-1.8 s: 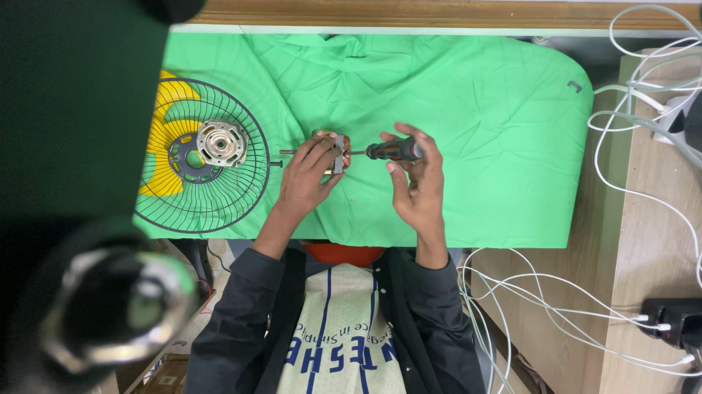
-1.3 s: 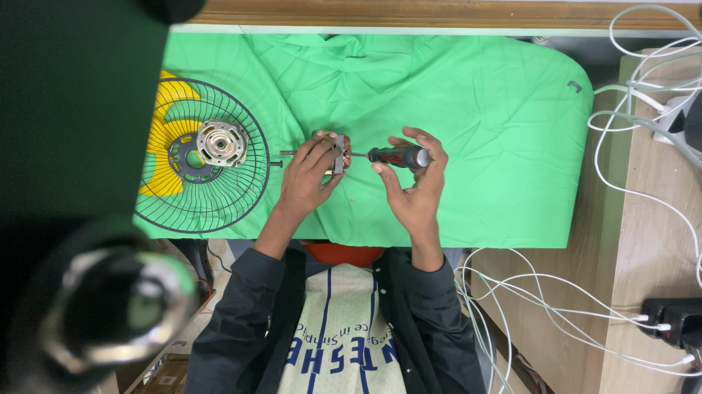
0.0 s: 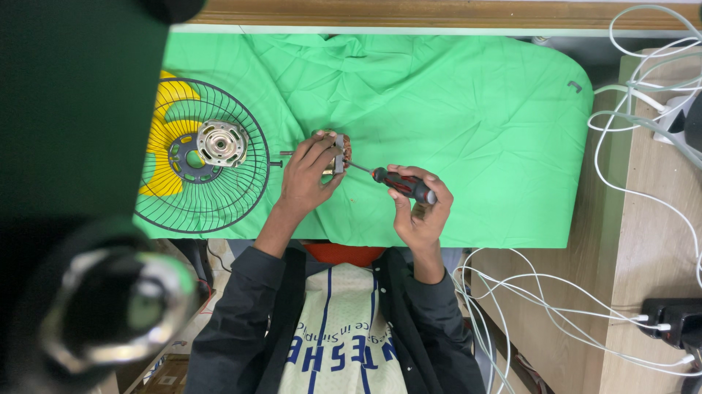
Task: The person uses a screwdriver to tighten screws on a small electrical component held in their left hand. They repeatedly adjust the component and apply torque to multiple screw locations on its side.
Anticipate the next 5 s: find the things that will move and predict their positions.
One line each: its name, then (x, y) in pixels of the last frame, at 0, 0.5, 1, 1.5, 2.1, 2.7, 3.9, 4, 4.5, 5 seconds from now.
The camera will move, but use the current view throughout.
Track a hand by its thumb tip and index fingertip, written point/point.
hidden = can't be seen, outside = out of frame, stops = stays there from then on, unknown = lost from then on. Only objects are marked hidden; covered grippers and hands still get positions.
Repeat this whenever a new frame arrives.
black and red screwdriver: (393, 181) (393, 180) (392, 182) (388, 176) (379, 160) (380, 159) (382, 154) (385, 151) (386, 157) (390, 168)
right hand: (391, 190)/(425, 175) (392, 189)/(426, 177) (391, 191)/(423, 180) (389, 184)/(420, 170) (381, 164)/(395, 145) (381, 166)/(395, 140) (394, 162)/(407, 134) (395, 153)/(411, 131) (382, 163)/(410, 141) (399, 183)/(402, 170)

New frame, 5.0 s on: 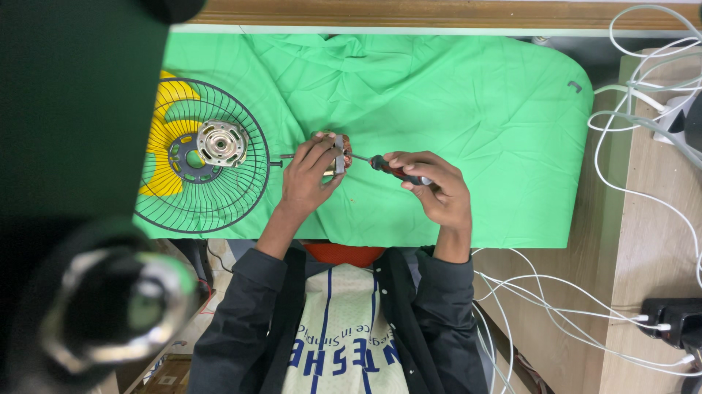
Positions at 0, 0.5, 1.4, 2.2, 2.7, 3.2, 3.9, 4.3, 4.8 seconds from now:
black and red screwdriver: (391, 167) (392, 145) (395, 150) (390, 151) (390, 153) (389, 159) (418, 179) (395, 186) (383, 182)
right hand: (400, 182)/(403, 169) (396, 148)/(422, 123) (395, 152)/(423, 129) (396, 158)/(417, 128) (398, 163)/(414, 134) (393, 170)/(411, 150) (428, 189)/(472, 169) (383, 184)/(391, 153) (373, 177)/(377, 163)

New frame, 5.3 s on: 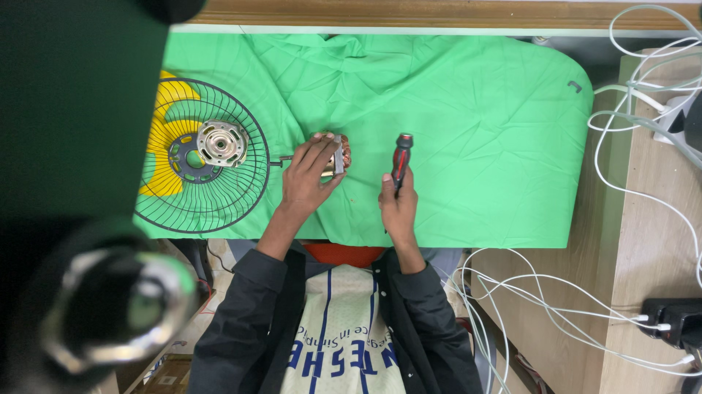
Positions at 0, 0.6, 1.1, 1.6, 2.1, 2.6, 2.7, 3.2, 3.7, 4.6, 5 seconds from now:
black and red screwdriver: (397, 181) (396, 183) (388, 187) (385, 181) (401, 179) (398, 174) (360, 187) (366, 178) (384, 177) (396, 182) (383, 188)
right hand: (385, 177)/(396, 161) (383, 176)/(406, 152) (375, 183)/(390, 159) (374, 184)/(375, 160) (390, 169)/(406, 147) (398, 165)/(398, 156) (353, 194)/(354, 171) (362, 184)/(365, 164) (377, 180)/(376, 165) (384, 182)/(389, 185) (374, 191)/(381, 177)

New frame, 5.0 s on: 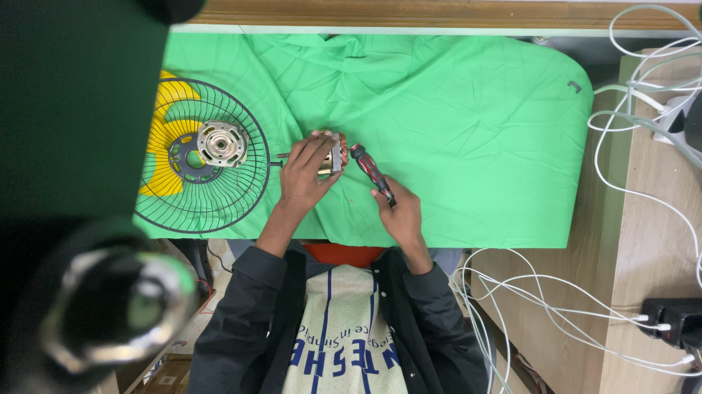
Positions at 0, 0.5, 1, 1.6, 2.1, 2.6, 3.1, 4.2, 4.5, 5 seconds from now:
black and red screwdriver: (383, 187) (379, 199) (372, 201) (364, 187) (355, 183) (363, 175) (356, 176) (368, 175) (371, 177) (406, 164)
right hand: (374, 190)/(381, 176) (370, 202)/(375, 187) (360, 204)/(367, 188) (352, 189)/(356, 184) (343, 191)/(348, 183) (361, 176)/(354, 176) (348, 178)/(345, 181) (353, 186)/(356, 177) (362, 184)/(359, 182) (395, 170)/(412, 148)

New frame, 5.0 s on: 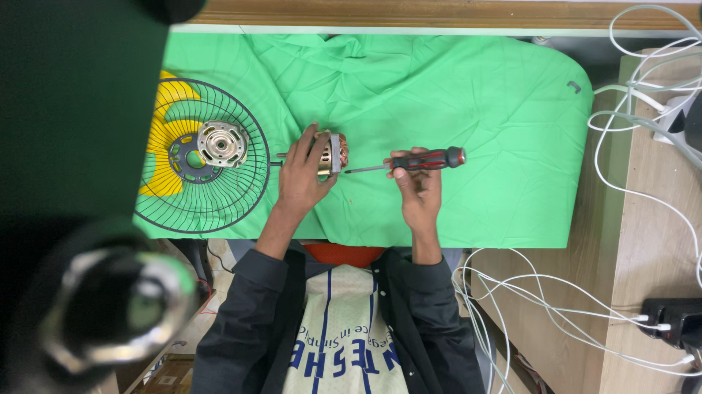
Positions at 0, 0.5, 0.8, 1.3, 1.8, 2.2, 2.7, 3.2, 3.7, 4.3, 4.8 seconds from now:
black and red screwdriver: (406, 163) (396, 154) (396, 155) (378, 150) (391, 144) (399, 150) (405, 144) (388, 137) stops
left hand: (333, 175)/(327, 132) (332, 176)/(330, 132) (333, 176)/(327, 133) (337, 173)/(330, 145) (343, 175)/(328, 151) (345, 172)/(335, 131) (346, 171)/(344, 132) (345, 169)/(347, 142) stops
right hand: (395, 170)/(412, 148) (382, 160)/(407, 133) (382, 161)/(405, 132) (375, 158)/(419, 110) (407, 150)/(446, 125) (418, 158)/(450, 132) (424, 152)/(454, 124) (386, 141)/(416, 120) (393, 151)/(384, 111) (378, 141)/(398, 109) (393, 134)/(417, 110)

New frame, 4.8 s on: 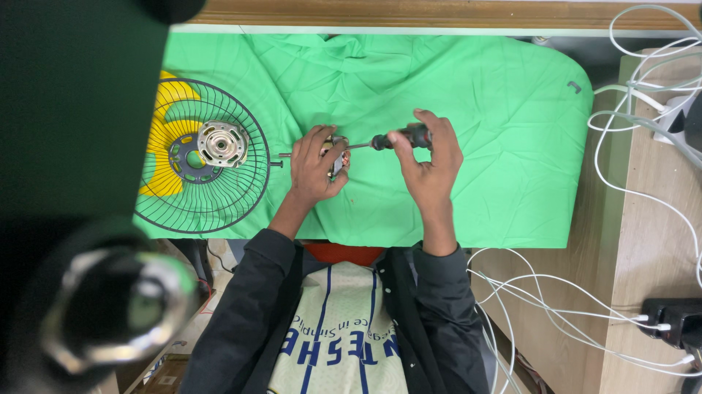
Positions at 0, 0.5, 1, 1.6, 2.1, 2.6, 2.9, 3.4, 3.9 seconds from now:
right hand: (393, 135)/(417, 111) (388, 142)/(416, 119) (389, 141)/(420, 122) (390, 142)/(428, 107) (412, 145)/(440, 108) (395, 164)/(423, 117) (398, 142)/(433, 107) (397, 136)/(434, 104) (391, 152)/(427, 107)

